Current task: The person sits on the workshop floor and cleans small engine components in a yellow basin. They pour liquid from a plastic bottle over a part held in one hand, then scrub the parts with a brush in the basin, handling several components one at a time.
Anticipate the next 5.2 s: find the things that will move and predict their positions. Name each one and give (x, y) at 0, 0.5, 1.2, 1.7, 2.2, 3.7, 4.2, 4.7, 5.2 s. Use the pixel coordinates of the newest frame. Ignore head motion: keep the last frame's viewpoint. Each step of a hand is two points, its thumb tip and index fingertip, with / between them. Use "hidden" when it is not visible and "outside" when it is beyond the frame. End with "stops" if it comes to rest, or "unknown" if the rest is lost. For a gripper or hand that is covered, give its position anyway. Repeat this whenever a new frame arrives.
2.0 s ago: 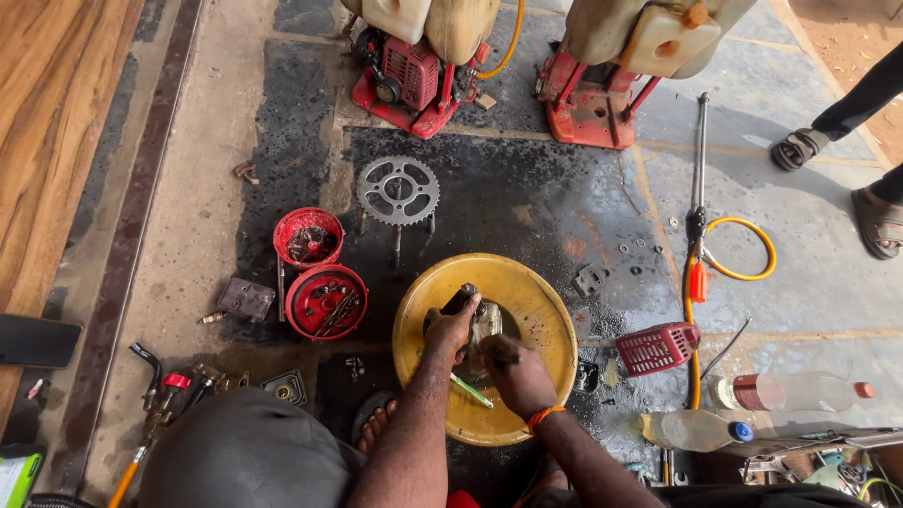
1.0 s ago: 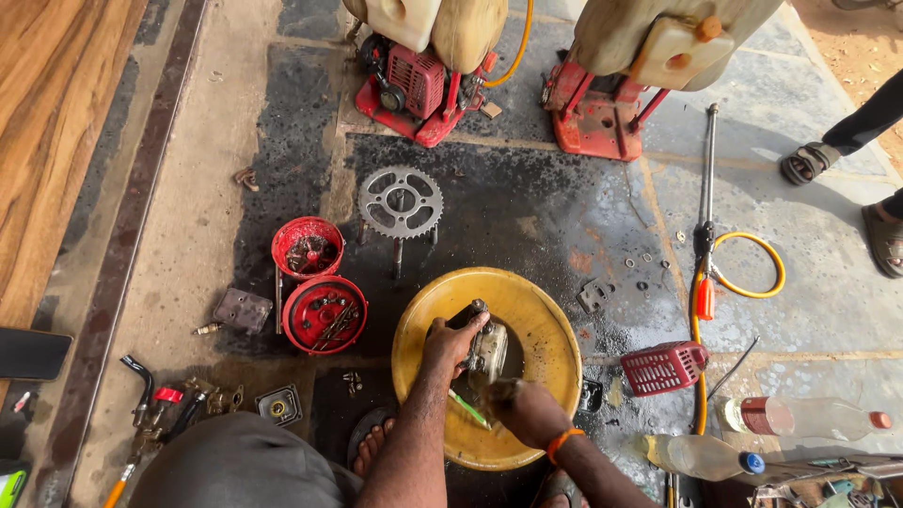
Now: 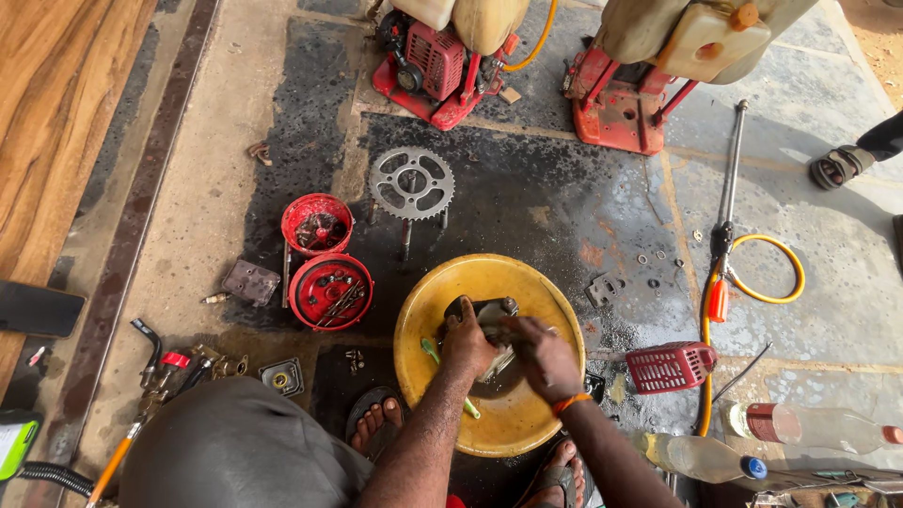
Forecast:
dark-handled paintbrush: (516, 339) (516, 318) (540, 348) (542, 342) (516, 359) (519, 363) (491, 329) (534, 364) (524, 369)
green toothbrush: (463, 398) (463, 398) (463, 398) (463, 398) (463, 398) (463, 398) (463, 398) (463, 398) (471, 378)
left hand: (514, 345)/(461, 284) (519, 350)/(473, 283) (497, 350)/(470, 283) (485, 346)/(478, 280) (483, 342)/(480, 277) (519, 296)/(459, 302) stops
right hand: (508, 340)/(499, 318) (524, 330)/(512, 314) (533, 337)/(521, 321) (528, 345)/(519, 321) (524, 343)/(515, 325) (514, 374)/(515, 366) (503, 368)/(497, 349) (545, 366)/(529, 377) (479, 410)/(476, 393)

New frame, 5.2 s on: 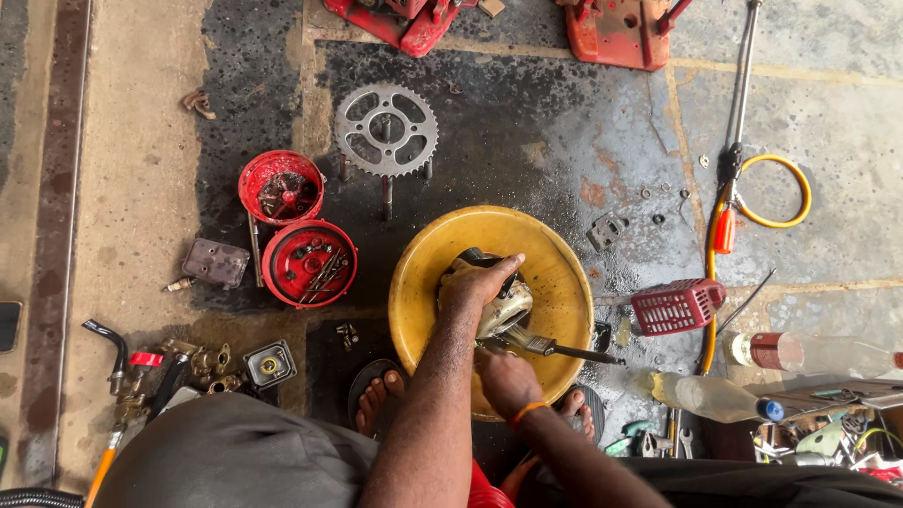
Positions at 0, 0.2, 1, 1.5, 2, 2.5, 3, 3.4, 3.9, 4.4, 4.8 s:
green toothbrush: (480, 353) (518, 371) (536, 329) (532, 319) (525, 325) (521, 330) (539, 316) (551, 326) (499, 353) (496, 323) (490, 319)
left hand: (527, 256)/(452, 263) (539, 257)/(455, 264) (541, 258)/(452, 260) (545, 260)/(454, 258) (535, 253)/(451, 258) (536, 258)/(450, 258) (533, 258)/(448, 259) (525, 256)/(483, 260) (507, 278)/(463, 240) (492, 263)/(474, 248) (494, 263)/(475, 251)
right hand: (485, 368)/(480, 351) (530, 383)/(524, 370) (545, 337)/(549, 329) (545, 335)/(550, 332) (539, 336)/(545, 336) (549, 338)/(546, 327) (546, 346)/(542, 329) (564, 338)/(567, 338) (504, 362)/(505, 358) (489, 332)/(488, 340) (486, 329)/(487, 337)

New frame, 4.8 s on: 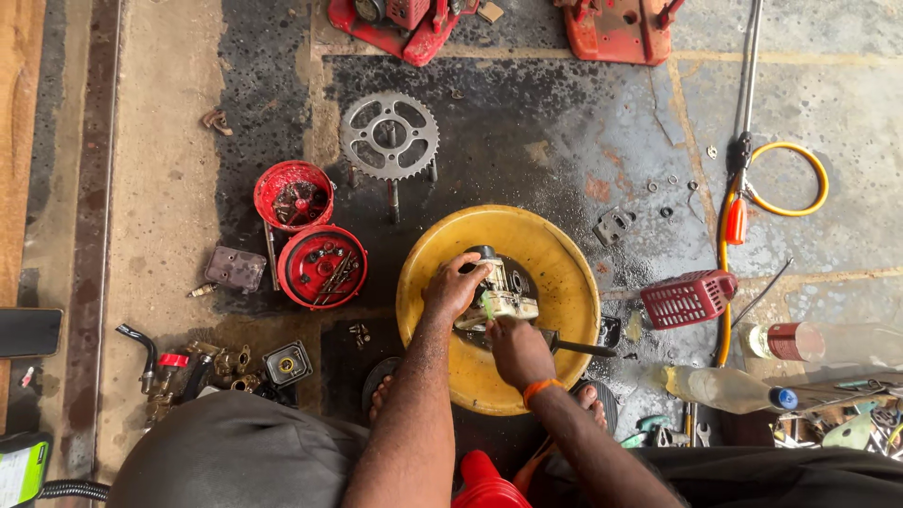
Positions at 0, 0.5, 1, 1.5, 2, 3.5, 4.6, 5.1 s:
green toothbrush: (490, 309) (523, 303) (519, 303) (522, 310) (520, 302) (511, 318) hidden (505, 320)
left hand: (498, 259)/(481, 249) (502, 258)/(483, 249) (501, 259)/(483, 248) (500, 259)/(482, 247) (502, 259)/(481, 246) (478, 269)/(438, 283) (482, 249)/(456, 251) (469, 257)/(452, 283)
right hand: (495, 325)/(496, 333) (517, 324)/(521, 333) (519, 329)/(521, 336) (514, 336)/(517, 342) (509, 330)/(513, 338) (513, 330)/(514, 338) (523, 330)/(534, 331) (498, 332)/(503, 340)

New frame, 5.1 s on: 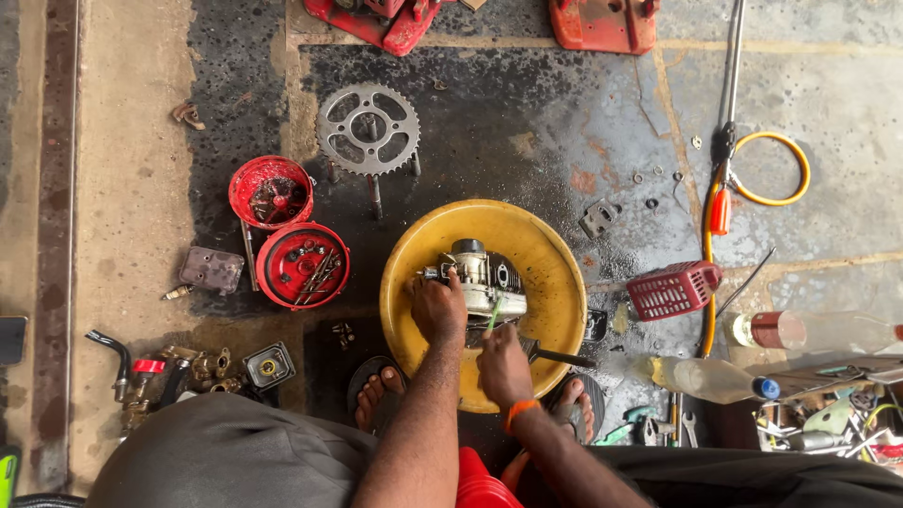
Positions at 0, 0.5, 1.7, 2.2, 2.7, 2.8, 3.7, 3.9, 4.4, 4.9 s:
small metal engine block: (480, 285) (480, 283) (485, 284) (493, 295) stops
green toothbrush: (492, 316) (501, 300) (502, 303) (547, 294) (534, 300) (531, 301) (507, 311) (507, 320) (500, 329) (559, 295)
left hand: (455, 253)/(438, 280) (453, 256)/(429, 281) (454, 258)/(439, 285) (470, 259)/(438, 282) (498, 255)/(467, 269) (505, 259)/(473, 270) (496, 255)/(439, 274) (496, 255)/(438, 274) (496, 257)/(437, 274) (502, 266)/(420, 289)
right hand: (486, 328)/(491, 336) (496, 314)/(505, 320) (486, 314)/(491, 326) (548, 295)/(556, 296) (547, 287)/(537, 285) (547, 300)/(540, 300) (502, 337)/(513, 345) (502, 342)/(513, 347) (499, 345)/(509, 343) (555, 309)/(565, 313)

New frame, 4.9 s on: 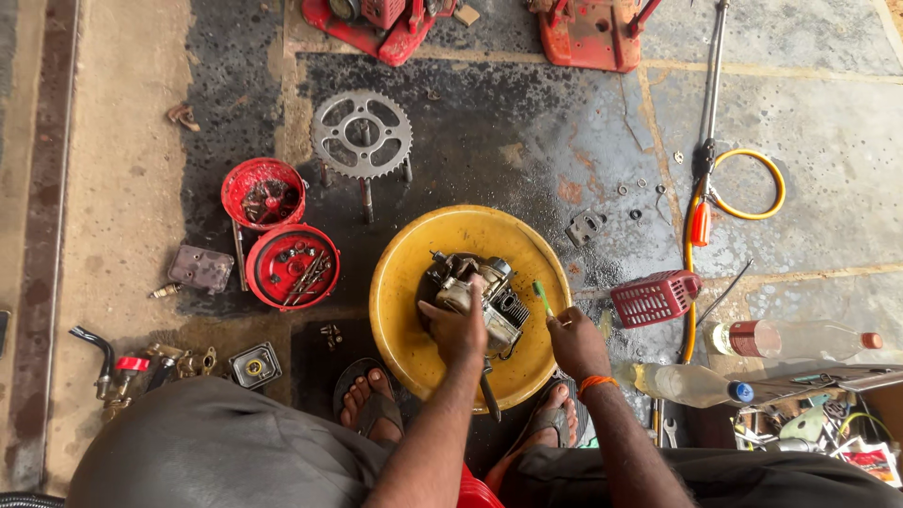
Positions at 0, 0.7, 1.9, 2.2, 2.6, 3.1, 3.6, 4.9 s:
green toothbrush: (545, 301) hidden (483, 310) (492, 307) (494, 309) (479, 313) stops
left hand: (489, 270)/(409, 292) (497, 325)/(427, 283) (498, 320)/(453, 276) (497, 317)/(454, 277) (500, 319)/(454, 277) (494, 317)/(450, 278) (497, 314)/(451, 272) (498, 320)/(447, 283)
right hand: (540, 314)/(550, 318) (527, 323)/(524, 315) (499, 317)/(503, 315) (509, 311)/(509, 308) (504, 313)/(503, 309) (500, 318)/(499, 308) (499, 316)/(502, 310) (500, 318)/(507, 320)

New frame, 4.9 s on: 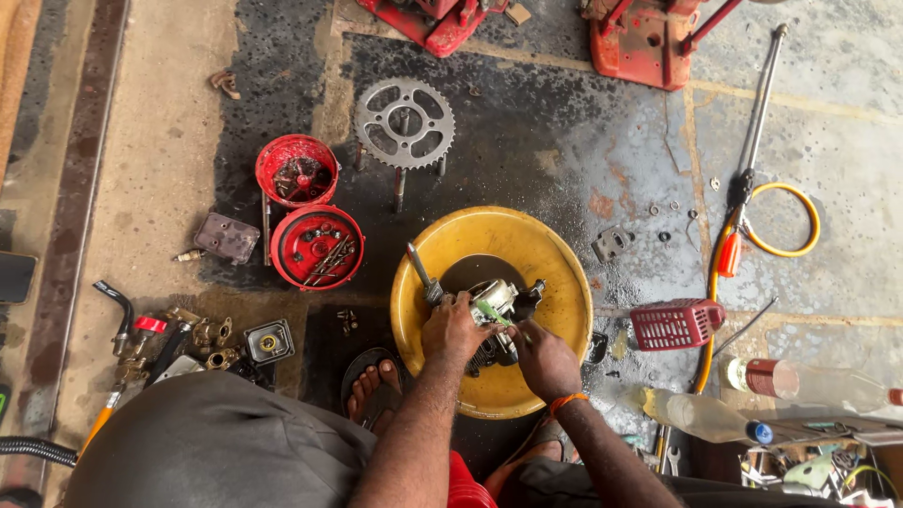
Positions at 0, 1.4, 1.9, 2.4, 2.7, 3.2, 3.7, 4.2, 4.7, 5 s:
green toothbrush: (495, 315) (523, 292) (502, 295) (517, 284) (518, 279) (564, 305) (529, 331) (539, 331) (518, 336) (511, 331)
left hand: (513, 327)/(465, 283) (519, 332)/(467, 284) (521, 328)/(474, 288) (521, 332)/(472, 291) (517, 333)/(472, 296) (507, 336)/(455, 287) (482, 361)/(445, 296) (489, 344)/(439, 291) (493, 360)/(450, 292) (495, 360)/(454, 290)
right hand: (514, 325)/(520, 327) (536, 296)/(539, 294) (506, 284)/(520, 278) (509, 286)/(529, 276) (515, 281)/(535, 272) (566, 302)/(573, 319) (536, 337)/(534, 332) (535, 355)/(539, 348) (525, 344)/(534, 352) (523, 344)/(531, 352)

